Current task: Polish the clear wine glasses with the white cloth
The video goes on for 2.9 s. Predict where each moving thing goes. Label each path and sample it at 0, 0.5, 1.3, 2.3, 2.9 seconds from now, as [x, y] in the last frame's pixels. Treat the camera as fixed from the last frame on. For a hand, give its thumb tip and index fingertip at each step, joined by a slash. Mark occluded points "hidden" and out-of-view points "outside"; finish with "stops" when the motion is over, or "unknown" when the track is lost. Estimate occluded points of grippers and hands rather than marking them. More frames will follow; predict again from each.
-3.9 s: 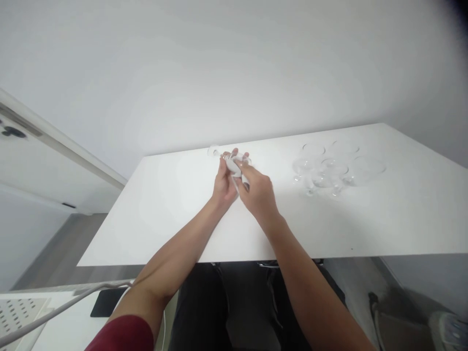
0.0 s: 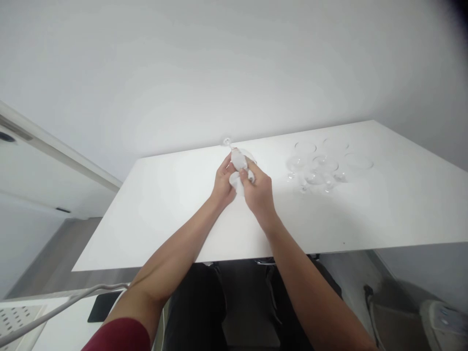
clear wine glass: [238, 159] [238, 159] [245, 164] [231, 164] [215, 161]
white cloth: [238, 171] [243, 174] [255, 177] [254, 179] [256, 177]
left hand: [239, 162]/[240, 152] [238, 163]/[236, 151] [240, 169]/[238, 154] [246, 175]/[242, 165] [234, 163]/[228, 164]
right hand: [242, 170]/[236, 162] [252, 161]/[245, 165] [251, 163]/[252, 161] [258, 173]/[257, 173] [277, 154]/[284, 175]

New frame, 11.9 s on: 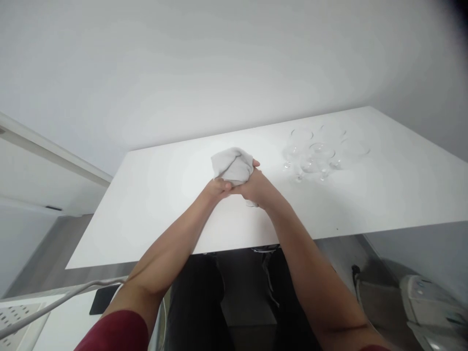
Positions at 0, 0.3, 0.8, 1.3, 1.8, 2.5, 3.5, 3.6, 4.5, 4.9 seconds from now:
clear wine glass: [235, 177] [234, 180] [237, 179] [231, 173] [222, 164] [213, 157] [224, 163] [222, 160] [220, 155] [237, 164]
white cloth: [233, 166] [229, 168] [239, 174] [235, 165] [238, 172] [265, 147] [261, 150] [259, 159] [230, 177] [237, 185]
left hand: [230, 186]/[251, 164] [215, 174]/[249, 168] unknown
right hand: [229, 190]/[233, 178] [219, 202]/[225, 192] [234, 190]/[236, 181] [229, 193]/[227, 175] [239, 164]/[236, 168] [253, 155]/[249, 153] [263, 152]/[253, 161] [255, 159]/[246, 163] [226, 192]/[221, 177] [231, 197]/[231, 188]

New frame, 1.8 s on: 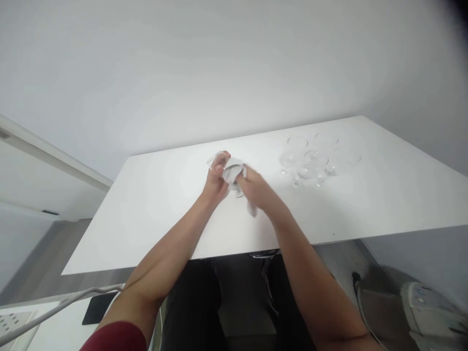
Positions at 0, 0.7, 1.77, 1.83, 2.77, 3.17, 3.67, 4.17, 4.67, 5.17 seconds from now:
clear wine glass: [221, 170] [212, 163] [222, 169] [221, 166] [219, 161] [236, 170] [255, 155] [273, 142] [281, 141] [280, 144]
white cloth: [237, 177] [262, 154] [259, 157] [257, 165] [229, 182] [236, 190] [239, 186] [243, 189] [246, 192] [250, 196]
left hand: [220, 163]/[225, 158] [197, 161]/[210, 152] [222, 182]/[218, 158] [216, 175]/[219, 156] unknown
right hand: [238, 170]/[234, 174] [251, 162]/[247, 159] [260, 158]/[251, 168] [252, 165]/[244, 169] [225, 197]/[220, 182] [230, 202]/[230, 192] [240, 186]/[249, 174] [246, 165]/[250, 167] [249, 162]/[261, 160] [246, 198]/[251, 190]

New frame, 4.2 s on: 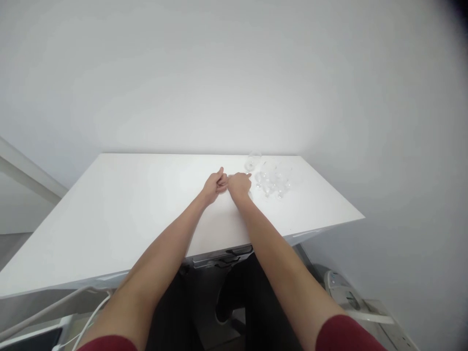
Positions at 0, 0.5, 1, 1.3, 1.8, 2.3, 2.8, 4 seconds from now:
white cloth: [229, 196] [232, 199] [236, 201] [232, 203] [223, 209] [223, 209] [223, 209] [233, 221]
left hand: [222, 167]/[218, 184] [237, 192]/[219, 198] [241, 188]/[223, 195] [229, 186]/[225, 195] [178, 209]/[169, 196] [177, 208]/[169, 195] [177, 208]/[168, 195] [153, 203]/[156, 213]
right hand: [232, 178]/[233, 180] [235, 175]/[243, 175] [234, 202]/[236, 197] [233, 203]/[235, 200] [224, 207]/[221, 197] [223, 205]/[220, 195] [221, 206]/[220, 195] [221, 216]/[221, 207]

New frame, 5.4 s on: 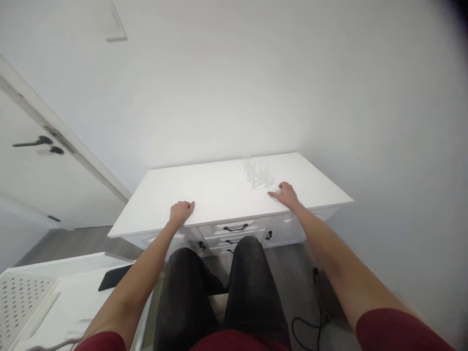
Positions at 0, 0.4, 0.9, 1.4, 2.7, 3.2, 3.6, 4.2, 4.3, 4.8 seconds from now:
clear wine glass: [248, 165] [248, 165] [248, 165] [247, 164] [211, 174] [184, 178] [167, 182] [164, 181] stops
clear wine glass: [252, 172] [252, 172] [250, 171] [250, 170] [213, 181] [185, 186] [168, 190] [165, 189] stops
clear wine glass: [254, 178] [254, 178] [254, 178] [253, 177] [216, 188] [186, 195] [169, 198] [166, 199] stops
clear wine glass: [263, 171] [263, 171] [264, 169] [264, 168] [233, 174] [202, 179] [183, 180] [177, 182] stops
clear wine glass: [268, 177] [268, 177] [267, 176] [266, 175] [234, 182] [206, 188] [187, 189] [182, 190] stops
left hand: [193, 202]/[188, 211] [246, 198]/[243, 189] [255, 192]/[254, 182] [253, 188]/[254, 179] [216, 201]/[220, 192] [187, 207]/[193, 197] [171, 211]/[178, 200] [170, 210]/[177, 200] [168, 211]/[175, 200] [139, 203]/[148, 206]
right hand: [270, 193]/[277, 190] [265, 190]/[264, 185] [262, 188]/[258, 182] [262, 187]/[259, 181] [232, 195]/[229, 189] [205, 201]/[202, 196] [188, 204]/[187, 198] [183, 203]/[182, 198] [183, 204]/[182, 197] [209, 202]/[206, 195]

